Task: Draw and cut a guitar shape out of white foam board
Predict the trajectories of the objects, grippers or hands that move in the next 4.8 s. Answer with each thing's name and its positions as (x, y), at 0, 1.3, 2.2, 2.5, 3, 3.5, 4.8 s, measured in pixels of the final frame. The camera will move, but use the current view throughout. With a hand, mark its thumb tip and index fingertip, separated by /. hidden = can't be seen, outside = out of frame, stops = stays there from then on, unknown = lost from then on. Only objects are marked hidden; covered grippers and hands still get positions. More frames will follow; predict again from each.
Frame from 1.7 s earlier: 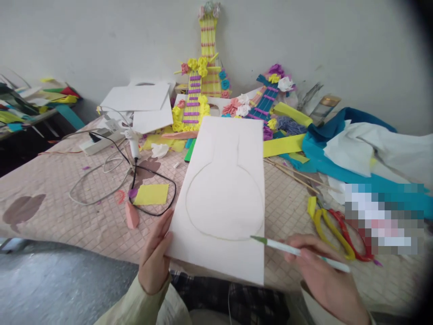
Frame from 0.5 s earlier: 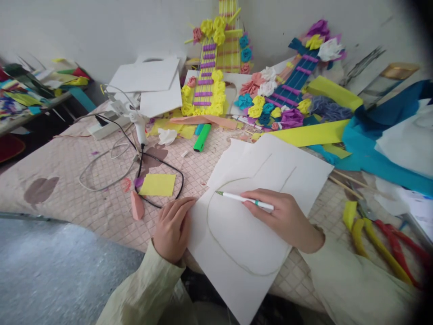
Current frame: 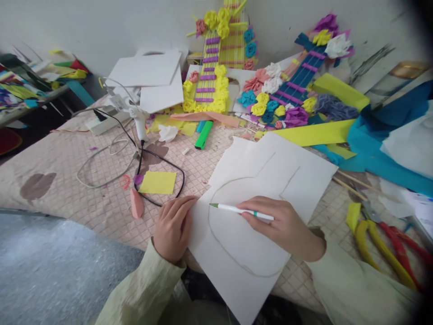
white foam board with guitar outline: (256, 215) (256, 215) (259, 224) (266, 217) (251, 229) (254, 221) (246, 206)
white marker with green tip: (242, 211) (251, 235) (334, 223) (348, 201) (306, 185) (324, 188) (324, 183)
left hand: (190, 214)/(198, 202) (190, 213)/(198, 202) (188, 214)/(194, 207) (189, 236)/(193, 222) (198, 245)/(197, 219) (197, 239)/(196, 214) (196, 222)/(197, 201)
right hand: (246, 214)/(237, 211) (256, 234)/(249, 239) (362, 240)/(361, 239) (379, 213)/(373, 214) (325, 193)/(321, 190) (351, 199)/(351, 195) (331, 179)/(322, 180)

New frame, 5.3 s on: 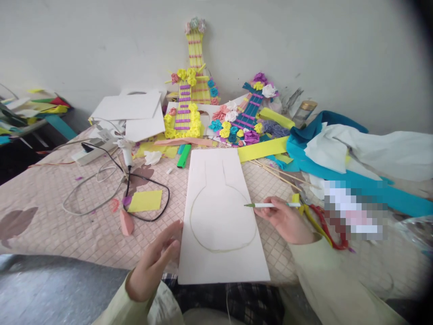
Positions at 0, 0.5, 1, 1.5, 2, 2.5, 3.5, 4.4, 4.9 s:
white foam board with guitar outline: (220, 208) (228, 219) (229, 216) (231, 217) (231, 216) (231, 216) (220, 221) (225, 234) (225, 234)
white marker with green tip: (272, 205) (292, 197) (239, 155) (233, 162) (231, 165) (229, 164) (265, 155) (248, 173) (245, 171)
left hand: (178, 242)/(180, 224) (192, 202)/(196, 195) (198, 169)/(196, 157) (200, 172)/(202, 161) (201, 172)/(202, 162) (201, 172)/(202, 162) (207, 165)/(204, 154) (216, 175)/(219, 165) (216, 175)/(219, 166)
right hand: (274, 200)/(270, 203) (291, 193)/(285, 193) (239, 154)/(240, 156) (235, 159)/(235, 163) (234, 162)/(234, 166) (232, 162)/(231, 165) (267, 150)/(266, 154) (252, 169)/(253, 171) (249, 169)/(249, 171)

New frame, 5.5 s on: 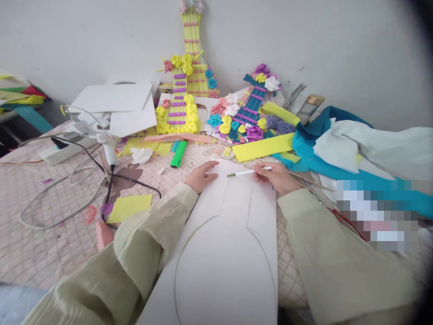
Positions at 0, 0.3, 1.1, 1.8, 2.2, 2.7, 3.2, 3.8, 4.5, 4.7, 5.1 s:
white foam board with guitar outline: (228, 247) (228, 247) (225, 243) (201, 242) (199, 239) (199, 239) (199, 239) (199, 239) (230, 241) stops
white marker with green tip: (249, 172) (249, 172) (284, 159) (276, 167) (258, 171) (256, 173) (257, 169) (272, 164) (256, 162) (246, 168) (243, 169)
left hand: (217, 175)/(219, 164) (217, 175)/(219, 165) (219, 172)/(217, 161) (216, 178)/(227, 167) (218, 179)/(227, 169) (218, 179)/(228, 169) (218, 179)/(227, 169) (219, 180)/(226, 170) (208, 178)/(212, 166) (208, 178)/(209, 161) (209, 180)/(209, 161)
right hand: (254, 168)/(254, 172) (255, 169)/(254, 172) (286, 154)/(288, 157) (285, 163)/(284, 166) (259, 165)/(261, 171) (256, 166)/(258, 174) (260, 164)/(258, 170) (277, 158)/(276, 164) (260, 164)/(257, 162) (250, 170)/(246, 167) (247, 171)/(243, 169)

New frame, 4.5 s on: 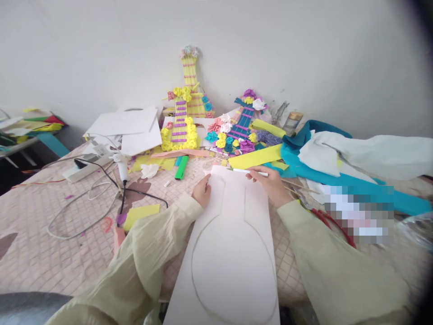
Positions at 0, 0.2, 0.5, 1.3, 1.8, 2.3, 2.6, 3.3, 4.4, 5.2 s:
white marker with green tip: (248, 172) (240, 177) (238, 178) (244, 176) (247, 177) (246, 178) (253, 177) (259, 179) (275, 188) (267, 166)
left hand: (209, 188)/(212, 176) (209, 188)/(209, 173) (210, 189)/(209, 172) (211, 189)/(209, 173) (211, 189)/(210, 173) (211, 188)/(210, 173) (210, 188)/(210, 173) (211, 189)/(210, 174) (210, 188)/(208, 173) (204, 187)/(203, 176)
right hand: (251, 173)/(249, 171) (243, 178)/(240, 176) (241, 179)/(238, 177) (248, 178)/(244, 176) (249, 179)/(246, 177) (248, 180)/(245, 177) (255, 179)/(253, 177) (262, 181)/(259, 179) (278, 190)/(275, 188) (258, 162)/(259, 164)

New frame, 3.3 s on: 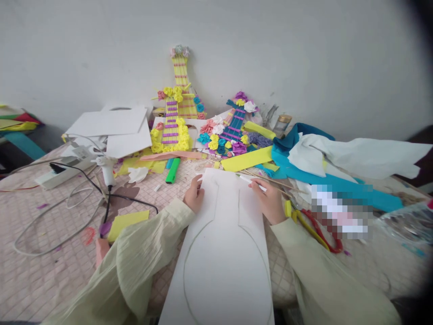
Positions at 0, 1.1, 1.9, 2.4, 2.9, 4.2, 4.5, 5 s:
white foam board with guitar outline: (223, 247) (223, 248) (225, 239) (226, 236) (227, 237) (219, 238) stops
white marker with green tip: (251, 181) (267, 190) (259, 168) (255, 170) (248, 176) (250, 169) (250, 173) (251, 174)
left hand: (203, 192)/(202, 177) (203, 191)/(200, 176) (196, 191)/(195, 179) (194, 190)/(190, 178) unknown
right hand: (254, 184)/(251, 182) (270, 192)/(266, 190) (250, 164)/(251, 166) (248, 168)/(248, 169) (243, 175)/(243, 176) (247, 167)/(247, 168) (246, 171)/(247, 171) (247, 172)/(248, 173)

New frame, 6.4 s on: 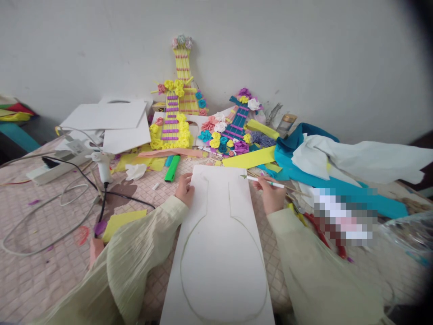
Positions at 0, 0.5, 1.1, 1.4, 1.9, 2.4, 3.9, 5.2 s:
white marker with green tip: (262, 181) (258, 183) (256, 184) (253, 184) (254, 183) (260, 181) (289, 175) (300, 210)
small white marker cap: (156, 186) (156, 186) (156, 186) (156, 186) (156, 186) (156, 186) hidden (209, 232)
left hand: (194, 190)/(192, 177) (195, 189)/(193, 177) (194, 189)/(193, 177) (194, 190)/(192, 177) (194, 190)/(192, 177) (194, 190)/(193, 177) (169, 167)/(166, 157) (208, 236)/(208, 230)
right hand: (259, 178)/(258, 178) (254, 180)/(254, 181) (252, 182)/(252, 183) (249, 182)/(249, 182) (250, 181)/(250, 181) (257, 179)/(256, 179) (287, 172)/(286, 173) (297, 205)/(293, 204)

